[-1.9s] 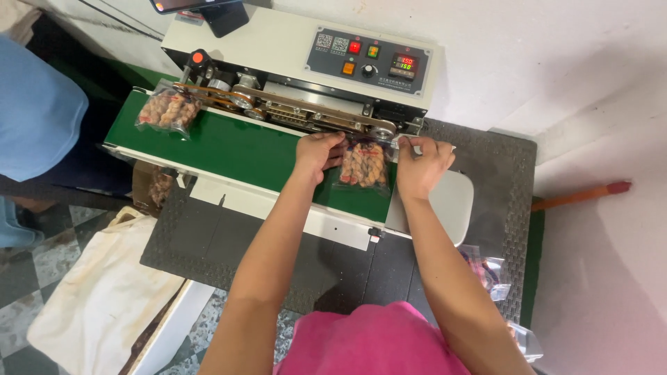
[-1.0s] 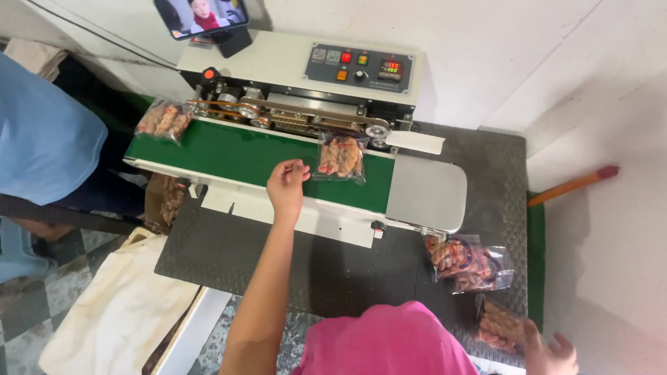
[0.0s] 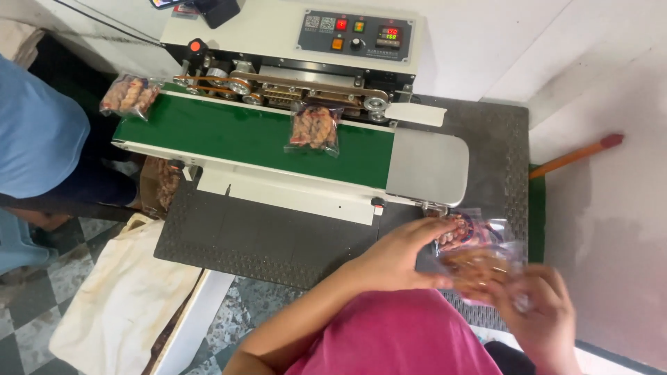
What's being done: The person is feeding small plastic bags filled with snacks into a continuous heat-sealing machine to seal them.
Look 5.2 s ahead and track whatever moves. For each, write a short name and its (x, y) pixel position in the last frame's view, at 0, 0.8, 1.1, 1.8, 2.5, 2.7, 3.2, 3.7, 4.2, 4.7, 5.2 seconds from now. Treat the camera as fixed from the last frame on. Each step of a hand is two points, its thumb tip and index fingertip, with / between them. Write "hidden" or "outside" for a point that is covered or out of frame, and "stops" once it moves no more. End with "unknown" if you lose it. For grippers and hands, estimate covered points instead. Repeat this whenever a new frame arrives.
clear bag of twisted snacks: (482, 273) (447, 231) (436, 246) (439, 232) (448, 150) (439, 146) (415, 123) (394, 125) (377, 130) (294, 104) (294, 104)
left hand: (449, 287)/(458, 224) (439, 258)/(423, 241) (425, 243)/(416, 246) (418, 222)/(413, 235) (407, 156)/(403, 159) (398, 142)/(396, 144) (377, 119)/(374, 123) (365, 117)/(362, 120) (340, 121)/(340, 122) (311, 138)/(313, 139) (313, 159)/(316, 152)
right hand: (492, 288)/(508, 292) (444, 264)/(438, 248) (438, 248)/(433, 235) (433, 237)/(433, 231) (450, 158)/(456, 157) (449, 147)/(452, 150) (429, 119)/(433, 120) (418, 118)/(428, 119) (421, 119)/(432, 125) (463, 245)/(474, 236) (466, 243)/(468, 261)

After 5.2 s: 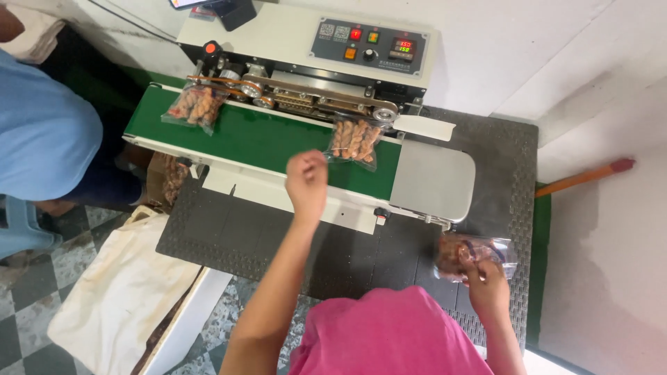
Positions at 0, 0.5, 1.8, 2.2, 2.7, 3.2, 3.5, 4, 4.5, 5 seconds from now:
clear bag of twisted snacks: (464, 257) (452, 258) (433, 178) (425, 141) (408, 139) (401, 148) (303, 88) stops
clear bag of twisted snacks: (494, 258) (494, 258) (494, 258) (494, 258) (494, 258) (494, 258) (494, 258) (482, 262) (463, 283) (446, 274)
left hand: (320, 165)/(323, 159) (442, 276)/(429, 250) (400, 167)/(396, 167) (390, 132)/(388, 136) (376, 125)/(375, 129) (347, 126)/(350, 132) (302, 178)/(316, 190) (382, 221)/(384, 235) (430, 300)/(434, 241) (434, 276)/(435, 261)
right hand: (468, 259)/(469, 277) (460, 257)/(476, 221) (450, 170)/(448, 174) (442, 133)/(447, 133) (434, 131)/(443, 136) (436, 133)/(446, 136) (488, 227)/(501, 225) (496, 273)/(507, 271) (491, 289)/(498, 307) (446, 291)/(431, 257)

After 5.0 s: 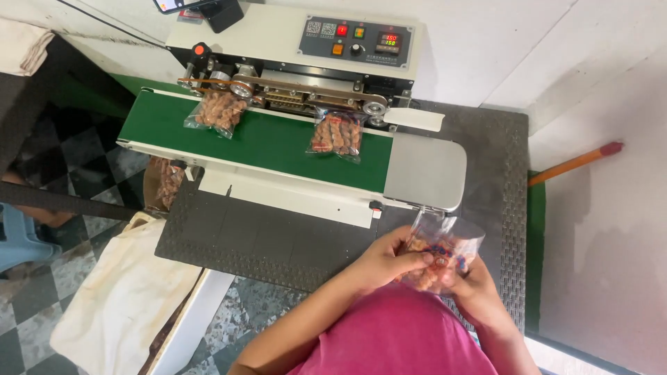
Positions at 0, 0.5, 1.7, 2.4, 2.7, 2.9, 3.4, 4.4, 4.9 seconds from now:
clear bag of twisted snacks: (440, 254) (436, 265) (420, 181) (417, 144) (415, 152) (411, 154) (399, 144) (373, 142) (362, 141)
left hand: (430, 260)/(431, 245) (436, 262)/(433, 248) (403, 153)/(395, 159) (393, 123)/(390, 127) (393, 133)/(390, 135) (389, 134)/(387, 136) (378, 121)/(376, 125) (353, 117)/(350, 119) (315, 132)/(318, 133)
right hand: (442, 273)/(427, 242) (441, 271)/(434, 246) (443, 162)/(440, 165) (443, 122)/(441, 121) (436, 125)/(437, 128) (442, 132)/(441, 134) (428, 120)/(432, 118) (405, 117)/(419, 120) (451, 100)/(460, 91)

